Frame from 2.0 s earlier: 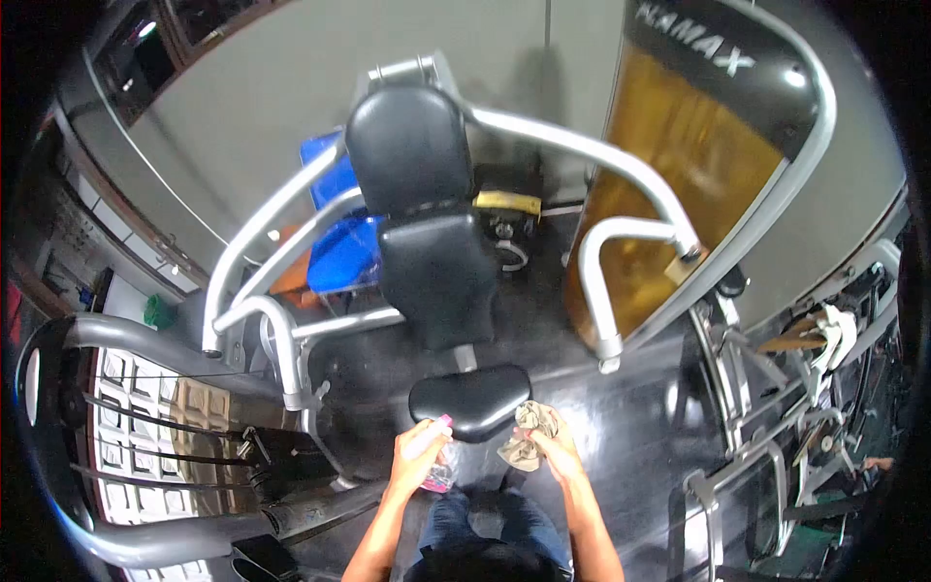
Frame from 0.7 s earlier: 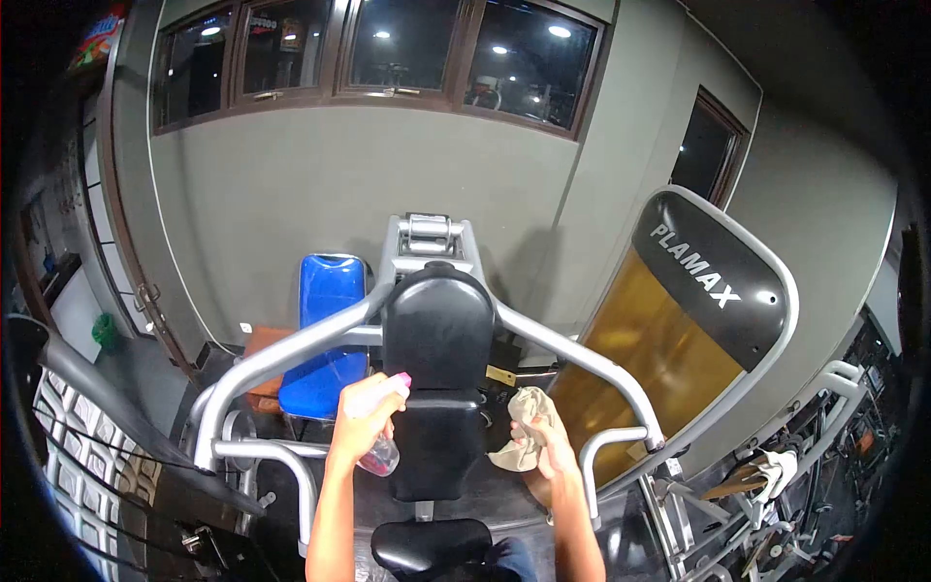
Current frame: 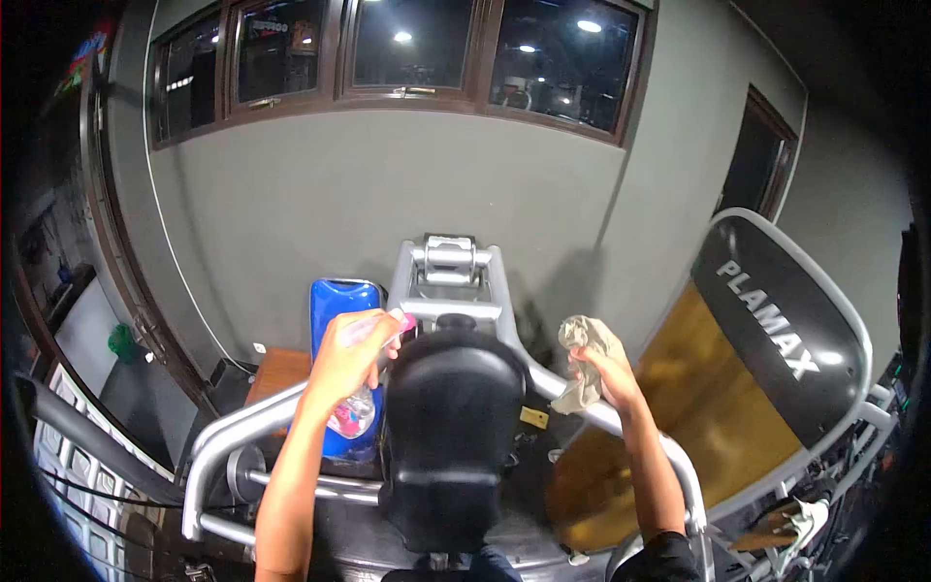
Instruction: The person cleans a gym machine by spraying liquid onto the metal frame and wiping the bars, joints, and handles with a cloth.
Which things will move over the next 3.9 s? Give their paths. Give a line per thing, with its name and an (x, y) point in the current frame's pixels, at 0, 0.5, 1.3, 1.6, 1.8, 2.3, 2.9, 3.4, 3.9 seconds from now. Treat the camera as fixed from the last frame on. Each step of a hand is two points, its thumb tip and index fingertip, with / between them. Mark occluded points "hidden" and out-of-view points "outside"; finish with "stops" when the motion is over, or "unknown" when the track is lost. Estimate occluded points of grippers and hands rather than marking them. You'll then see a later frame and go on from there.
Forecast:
clear spray bottle with pink nozzle: (356, 400) (443, 262) (457, 268) (461, 257) (460, 256) (459, 262) stops
beige cleaning cloth: (579, 362) (546, 275) (529, 268) (510, 260) (512, 277) (508, 286) (512, 271) (497, 258) (508, 259)
left hand: (393, 312)/(400, 338) (480, 217)/(470, 240) (493, 237)/(468, 250) (488, 229)/(483, 245) (481, 224)/(480, 241) (472, 225)/(475, 243) stops
right hand: (575, 348)/(572, 324) (538, 270)/(539, 255) (521, 265)/(521, 252) (502, 257)/(503, 246) (504, 274)/(506, 267) (506, 274)/(500, 276) (504, 270)/(506, 261) (495, 260)/(490, 250) (492, 243)/(487, 251)

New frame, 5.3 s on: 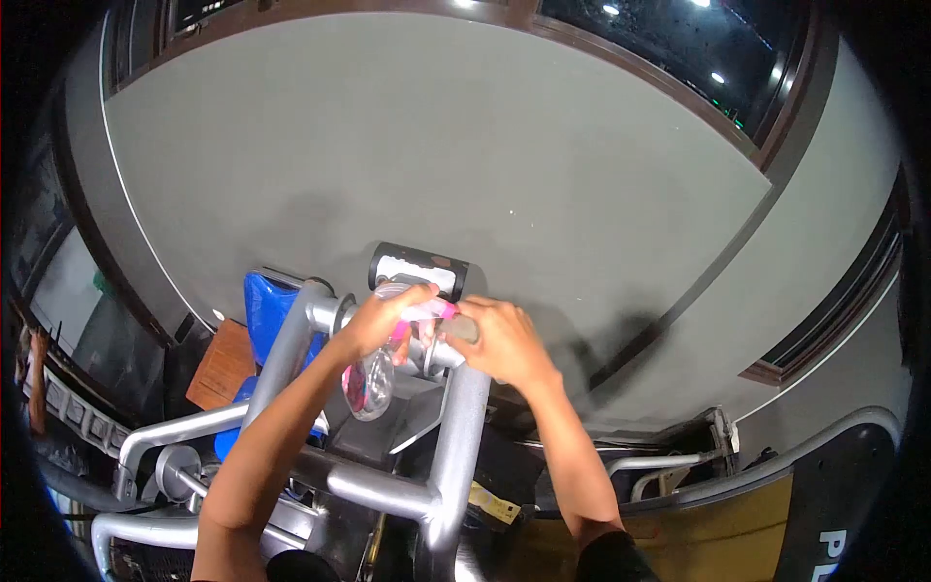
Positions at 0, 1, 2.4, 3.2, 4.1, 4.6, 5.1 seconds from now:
clear spray bottle with pink nozzle: (371, 377) (365, 379) (377, 423) (371, 404) (356, 399) (365, 415) (357, 461)
beige cleaning cloth: (463, 330) (491, 407) (500, 405) (462, 470) (447, 423) (485, 433) (483, 464)
left hand: (432, 279)/(435, 315) (432, 288)/(439, 314) (411, 424)/(402, 416) (409, 409)/(394, 399) (389, 403)/(379, 398) (397, 423)/(386, 413) (407, 481)/(390, 458)
right hand: (449, 335)/(456, 314) (472, 415)/(469, 399) (497, 390)/(497, 378) (453, 477)/(448, 455) (447, 439)/(439, 416) (475, 430)/(479, 407) (478, 455)/(489, 437)

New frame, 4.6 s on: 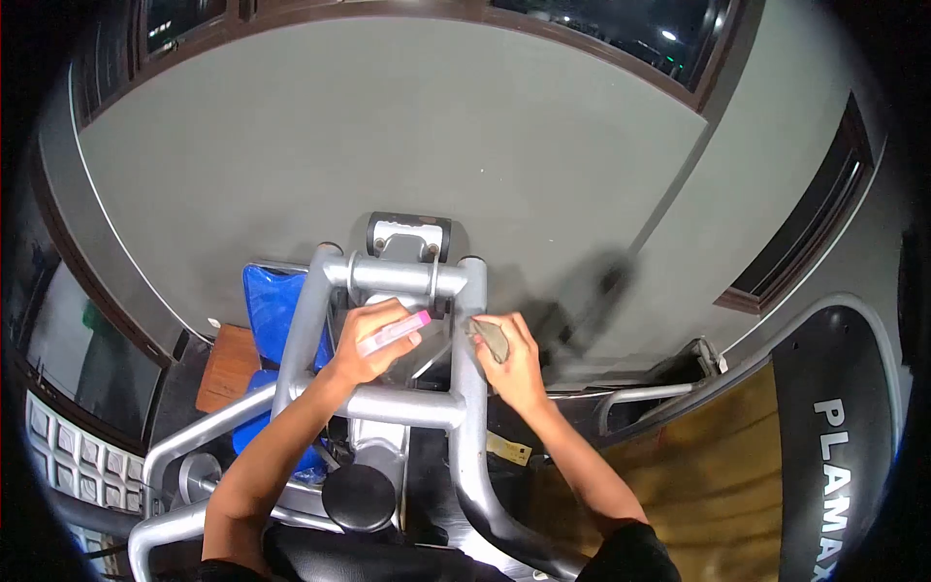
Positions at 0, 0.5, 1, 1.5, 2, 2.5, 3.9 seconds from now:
clear spray bottle with pink nozzle: (390, 335) (397, 352) (314, 439) (256, 432) (252, 423) (245, 421) (227, 405)
beige cleaning cloth: (490, 339) (493, 373) (500, 436) (388, 393) (409, 374) (437, 393) (385, 407)
left hand: (419, 335)/(407, 331) (440, 358)/(422, 347) (424, 381)/(381, 406) (305, 341)/(324, 368) (303, 366)/(320, 385) (297, 365)/(301, 405) (247, 336)/(266, 377)
right hand: (482, 338)/(482, 317) (487, 363)/(493, 348) (486, 434)/(488, 407) (390, 399)/(376, 378) (397, 374)/(398, 351) (431, 403)/(426, 380) (387, 418)/(360, 395)

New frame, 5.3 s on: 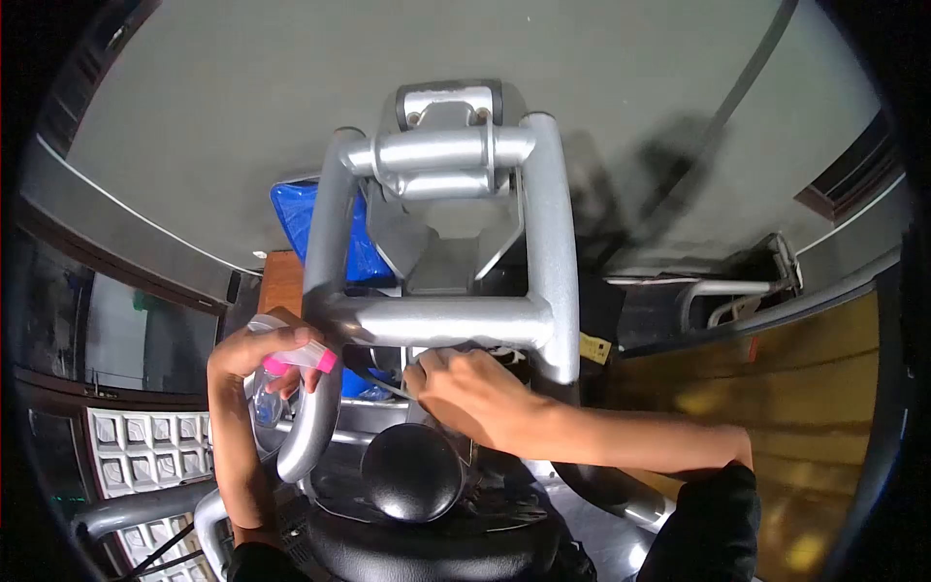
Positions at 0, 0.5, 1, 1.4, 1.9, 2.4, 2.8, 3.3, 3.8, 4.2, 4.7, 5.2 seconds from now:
beige cleaning cloth: (419, 374) (441, 405) (478, 442) (487, 454) (498, 444) (381, 432) (352, 450) (364, 432) (406, 510) (426, 423) (457, 440) (427, 484)
left hand: (300, 332)/(315, 364) (291, 328)/(313, 359) (297, 319)/(320, 354) (304, 319)/(317, 360) (310, 326)/(322, 369) (301, 334)/(333, 369) (302, 331)/(333, 360) (303, 328)/(326, 361) (299, 335)/(334, 365) (308, 333)/(341, 362) (310, 329)/(346, 352) (304, 329)/(339, 354)
right hand: (437, 388)/(424, 370) (468, 417)/(444, 379) (488, 462)/(490, 424) (470, 459)/(481, 404) (480, 442)/(478, 390) (382, 445)/(375, 438) (361, 474)/(362, 469) (389, 461)/(340, 448) (446, 514)/(352, 486) (445, 429)/(386, 389) (468, 446)/(415, 409) (455, 496)/(391, 482)

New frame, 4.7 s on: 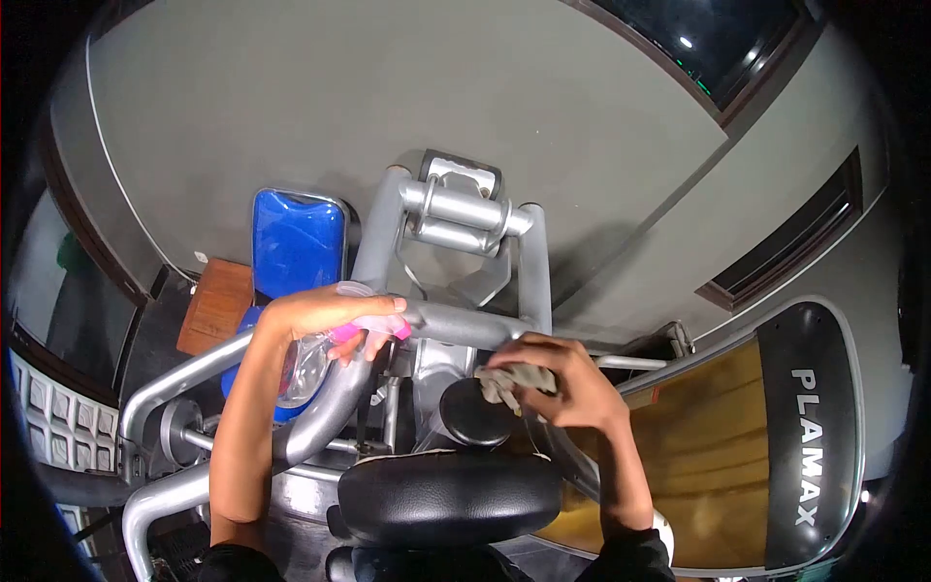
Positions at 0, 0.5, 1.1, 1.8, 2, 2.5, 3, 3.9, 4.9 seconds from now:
clear spray bottle with pink nozzle: (308, 362) (310, 363) (324, 368) (367, 263) (373, 225) (373, 247) (365, 247) stops
beige cleaning cloth: (516, 383) (511, 404) (491, 363) (484, 186) (448, 187) (465, 204) (489, 226) (423, 247) (431, 290)
left hand: (404, 299)/(394, 336) (402, 298)/(390, 335) (401, 287)/(382, 332) (427, 209)/(400, 232) (433, 216)/(410, 219) (399, 241)/(387, 222) (392, 237)/(385, 226) (382, 244)/(376, 235) (389, 240)/(377, 239)
right hand: (517, 391)/(492, 360) (520, 420)/(494, 399) (485, 352)/(468, 324) (493, 203)/(482, 185) (452, 196)/(448, 178) (474, 211)/(460, 193) (501, 224)/(493, 221) (434, 257)/(435, 254) (403, 267)/(401, 268)

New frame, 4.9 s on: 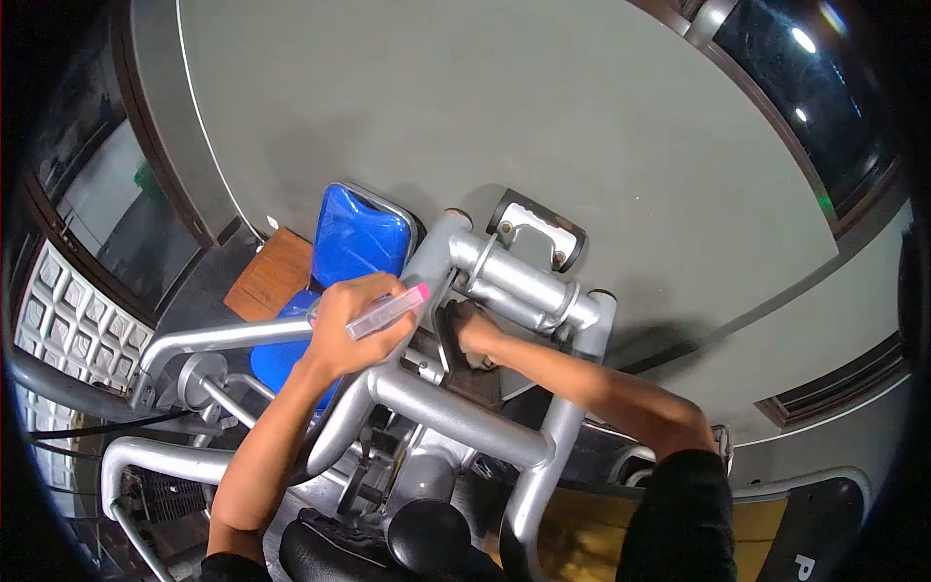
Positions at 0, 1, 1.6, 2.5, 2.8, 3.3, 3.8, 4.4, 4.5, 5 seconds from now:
clear spray bottle with pink nozzle: (375, 317) (372, 308) (363, 295) (314, 299) (317, 319) (311, 317) (312, 298) (299, 296) (297, 298) (305, 311)
beige cleaning cloth: (473, 346) (495, 384) (500, 261) (437, 225) (488, 233) (493, 231) (441, 214) (438, 253) (448, 256) (448, 317)
left hand: (411, 312)/(400, 304) (403, 302)/(399, 301) (396, 290)/(390, 293) (366, 229)/(374, 268) (401, 254)/(387, 272) (403, 250)/(389, 275) (365, 220)/(369, 249) (351, 218)/(359, 243) (345, 211)/(358, 241) (377, 225)/(380, 250)
right hand: (449, 314)/(449, 313) (507, 380)/(503, 371) (442, 209)/(444, 198) (439, 222)/(437, 204) (467, 201)/(474, 189) (470, 210)/(478, 202) (434, 240)/(426, 219) (435, 266)/(432, 235) (444, 269)/(450, 234) (441, 280)/(458, 257)

